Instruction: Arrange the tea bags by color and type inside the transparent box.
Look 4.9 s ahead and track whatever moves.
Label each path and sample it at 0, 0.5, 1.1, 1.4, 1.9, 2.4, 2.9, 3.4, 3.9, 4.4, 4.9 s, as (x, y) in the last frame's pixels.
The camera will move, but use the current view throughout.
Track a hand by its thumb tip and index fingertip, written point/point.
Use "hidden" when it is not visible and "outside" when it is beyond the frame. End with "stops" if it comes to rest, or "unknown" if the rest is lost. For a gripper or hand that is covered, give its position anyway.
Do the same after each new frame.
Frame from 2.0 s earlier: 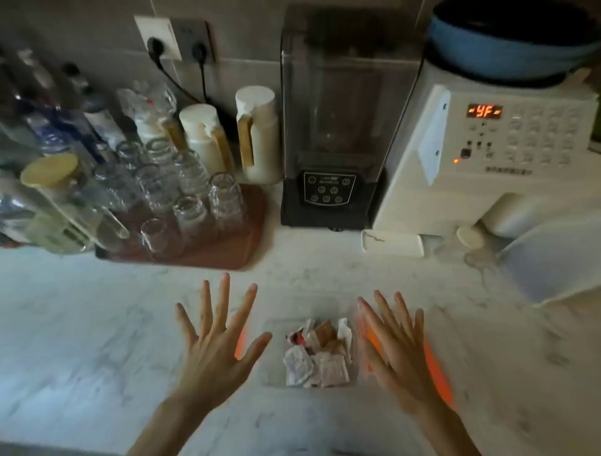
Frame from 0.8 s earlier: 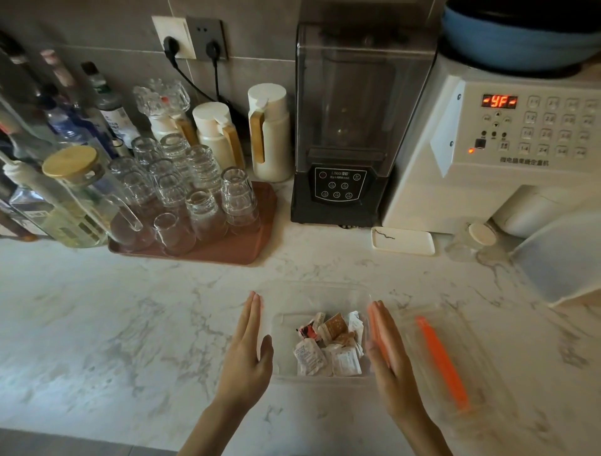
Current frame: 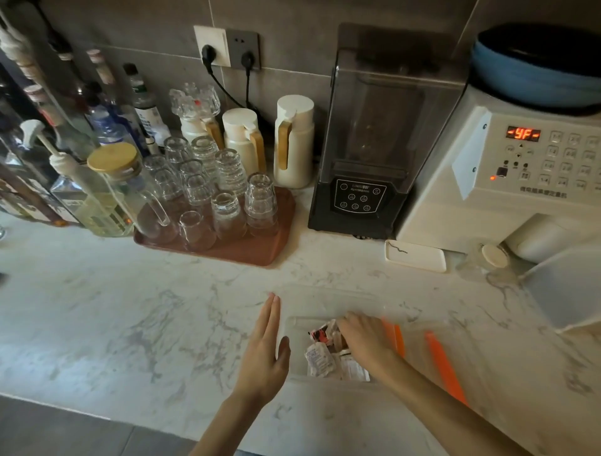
brown tea bag: (341, 337) (320, 331) (299, 332) (312, 344) (295, 325) (300, 325) stops
brown tea bag: hidden hidden hidden hidden hidden hidden hidden (336, 337) (293, 362) (297, 365) (297, 365)
right hand: (356, 330)/(343, 323) (325, 326)/(324, 329) (301, 322)/(295, 319) (314, 335)/(311, 338) (302, 338)/(289, 316) (339, 324)/(321, 315) (348, 357)/(340, 342) (335, 343)/(344, 341) (300, 353)/(285, 346) (298, 352)/(285, 351) (307, 355)/(283, 359)

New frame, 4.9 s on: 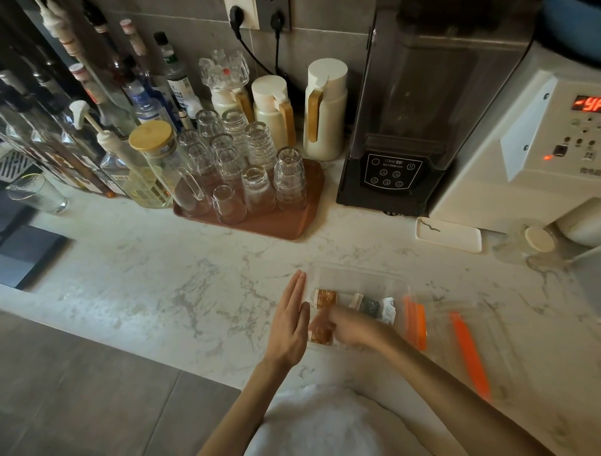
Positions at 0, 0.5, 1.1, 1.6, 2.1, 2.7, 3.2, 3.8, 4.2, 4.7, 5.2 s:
brown tea bag with white back: (376, 344) (376, 344) (378, 334) (324, 305) (321, 303) (327, 304) (354, 306) (325, 300) (320, 295) stops
brown tea bag with white back: (342, 333) (342, 333) (342, 333) (342, 333) (342, 333) (342, 333) (342, 333) (342, 333) (342, 333) (342, 333) (350, 324)
right hand: (330, 325)/(308, 327) (375, 308)/(368, 310) (372, 315)/(364, 329) (350, 307)/(351, 307) (330, 297)/(334, 291) (335, 297)/(334, 295) (360, 311)/(360, 305) (345, 309)/(342, 308) (336, 300)/(333, 307) (362, 314)/(360, 312) (371, 316)/(364, 314)

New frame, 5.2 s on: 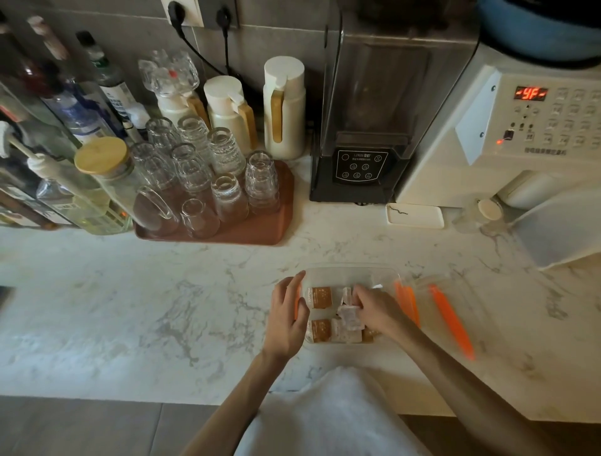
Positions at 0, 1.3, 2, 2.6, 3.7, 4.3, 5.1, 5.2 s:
brown tea bag with white back: (350, 317) (344, 310) (321, 328) stops
brown tea bag: hidden hidden hidden hidden (357, 310) (332, 306) (319, 300) (319, 298)
right hand: (366, 305)/(359, 305) (352, 307)/(336, 311) (326, 321)/(319, 311) (363, 310)/(350, 309) (361, 296)/(358, 297) (332, 303)/(329, 292) (323, 314)/(312, 310) (324, 315)/(312, 305)

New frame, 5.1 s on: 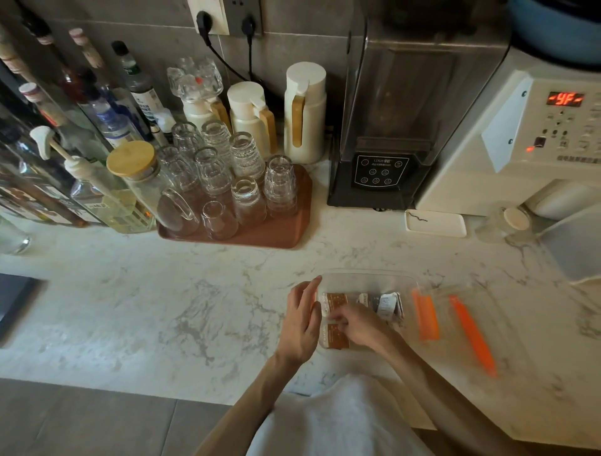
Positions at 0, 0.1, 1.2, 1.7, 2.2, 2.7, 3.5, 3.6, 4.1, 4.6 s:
brown tea bag: hidden hidden (373, 338) (353, 333) (342, 337) (339, 337) stops
dark green tea bag: hidden hidden hidden hidden hidden hidden hidden hidden (382, 318) (379, 336)
right hand: (338, 320)/(327, 315) (339, 321)/(327, 310) (383, 337)/(376, 326) (359, 316)/(358, 323) (349, 331)/(351, 337) (348, 331)/(349, 341) (391, 319)/(379, 304) (390, 309)/(380, 304) (388, 304)/(384, 305) (400, 318)/(383, 305)

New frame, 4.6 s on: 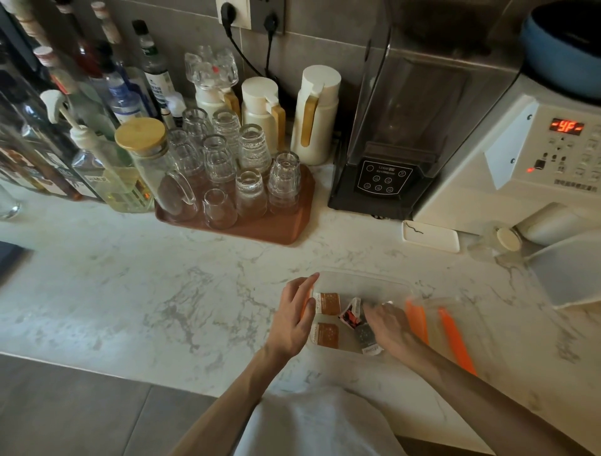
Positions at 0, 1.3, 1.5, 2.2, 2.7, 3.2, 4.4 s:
brown tea bag with white back: hidden (357, 311) (350, 316) (338, 320) (327, 328) (326, 333) (327, 333)
right hand: (390, 324)/(374, 309) (364, 306)/(357, 298) (356, 308)/(348, 306) (336, 332)/(329, 309) (333, 326)/(321, 314) (340, 325)/(330, 318) (385, 321)/(379, 308)

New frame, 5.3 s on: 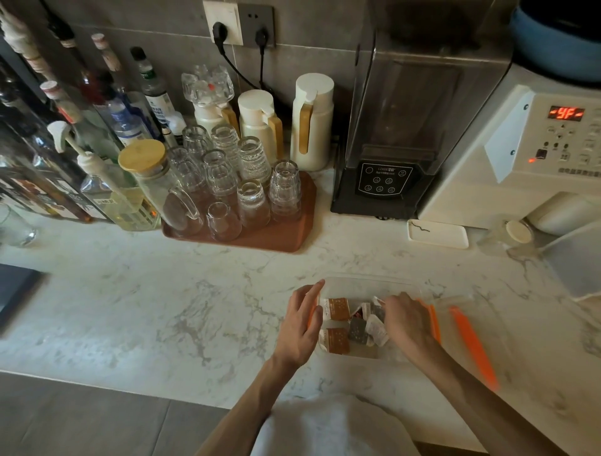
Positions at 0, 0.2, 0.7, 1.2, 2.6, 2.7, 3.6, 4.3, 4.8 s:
dark green tea bag: (357, 329) (357, 329) (357, 329) (357, 329) (369, 325) (370, 324) (376, 347) stops
brown tea bag with white back: (377, 329) (376, 331) (336, 308) stops
right hand: (397, 309)/(391, 310) (365, 303)/(366, 310) (347, 309)/(347, 304) (359, 308)/(352, 309) (378, 321)/(367, 312) (378, 317)/(370, 312) (406, 349)/(383, 353) (387, 315)/(383, 320) (371, 310)/(376, 308)

